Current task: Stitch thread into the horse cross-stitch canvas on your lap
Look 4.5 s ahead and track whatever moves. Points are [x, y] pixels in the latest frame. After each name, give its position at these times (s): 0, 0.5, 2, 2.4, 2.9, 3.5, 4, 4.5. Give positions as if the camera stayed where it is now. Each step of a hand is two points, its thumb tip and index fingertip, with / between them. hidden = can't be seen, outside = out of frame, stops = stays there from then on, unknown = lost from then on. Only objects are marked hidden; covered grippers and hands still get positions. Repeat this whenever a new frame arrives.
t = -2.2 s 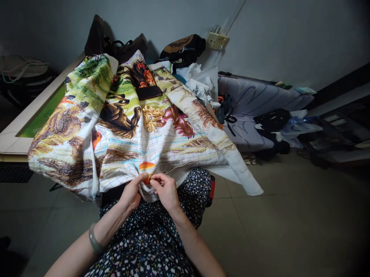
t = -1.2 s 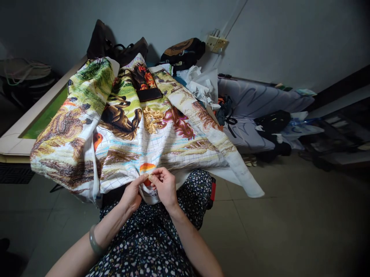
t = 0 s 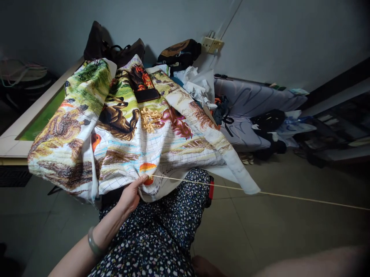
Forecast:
needle with pale yellow thread: hidden hidden [152, 175] [173, 167] [157, 165] [194, 157] [206, 164] [188, 167]

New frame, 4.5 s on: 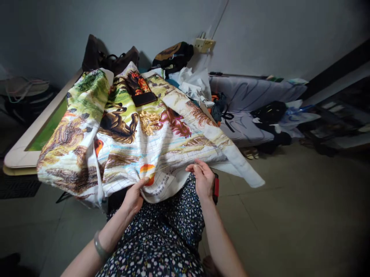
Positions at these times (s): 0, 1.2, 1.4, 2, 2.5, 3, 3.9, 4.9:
needle with pale yellow thread: [190, 165] [153, 177] [152, 177] [152, 178] [152, 178] [151, 179] [150, 179] [183, 160]
right hand: [195, 164]/[195, 160] [155, 179]/[149, 179] [154, 179]/[148, 180] [154, 178]/[147, 177] [153, 179]/[147, 179] [152, 180]/[150, 181] [150, 179]/[150, 180] [208, 152]/[201, 154]

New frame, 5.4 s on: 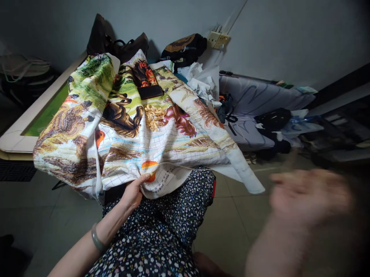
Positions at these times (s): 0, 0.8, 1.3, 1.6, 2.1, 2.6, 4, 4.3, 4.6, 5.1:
needle with pale yellow thread: [269, 176] [152, 174] [152, 175] [150, 177] [150, 177] [151, 176] hidden hidden [193, 172] [152, 176]
right hand: [282, 164]/[280, 174] [155, 176]/[149, 177] stops

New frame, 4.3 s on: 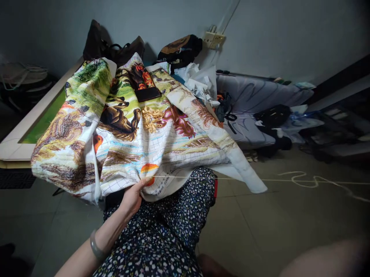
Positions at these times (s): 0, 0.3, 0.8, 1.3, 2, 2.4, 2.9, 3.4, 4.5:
needle with pale yellow thread: hidden [193, 174] [152, 179] [152, 179] [151, 180] [151, 181] [151, 180] [150, 180] [150, 175]
left hand: [149, 176]/[146, 167] [149, 177]/[145, 169] [150, 178]/[148, 174] [150, 178]/[148, 173] [148, 175]/[147, 173] [149, 175]/[148, 173] [149, 175]/[148, 175] [148, 175]/[147, 175] [149, 177]/[147, 171]

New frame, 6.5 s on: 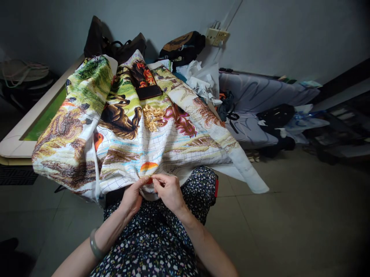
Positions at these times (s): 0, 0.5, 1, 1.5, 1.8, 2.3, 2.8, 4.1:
needle with pale yellow thread: [151, 177] [151, 177] [151, 179] [150, 178] [150, 176] [226, 163] [241, 175] [150, 178]
left hand: [150, 176]/[148, 173] [150, 175]/[149, 174] [148, 174]/[147, 171] [148, 174]/[147, 174] [149, 174]/[150, 173] [146, 174]/[142, 166] [149, 175]/[144, 165] [148, 174]/[146, 170]
right hand: [154, 179]/[147, 179] [152, 178]/[148, 179] [152, 179]/[149, 180] [151, 178]/[149, 180] [151, 173]/[153, 172] [243, 153]/[235, 155] [263, 163]/[260, 172] [151, 180]/[148, 181]

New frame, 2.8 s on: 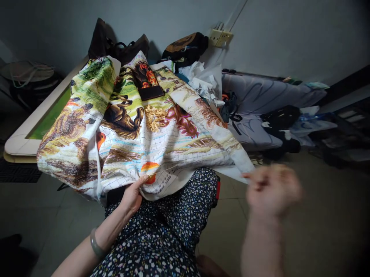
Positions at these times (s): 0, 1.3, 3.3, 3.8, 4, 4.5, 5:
needle with pale yellow thread: [243, 176] [151, 178] [245, 180] [151, 178] stops
left hand: [150, 175]/[145, 165] [149, 174]/[147, 170] [150, 175]/[145, 165] [148, 176]/[148, 173] [149, 176]/[148, 172] [149, 175]/[147, 171] [149, 175]/[149, 175]
right hand: [265, 165]/[262, 174] [152, 179]/[149, 181] [242, 167]/[240, 172] [154, 180]/[148, 179] stops

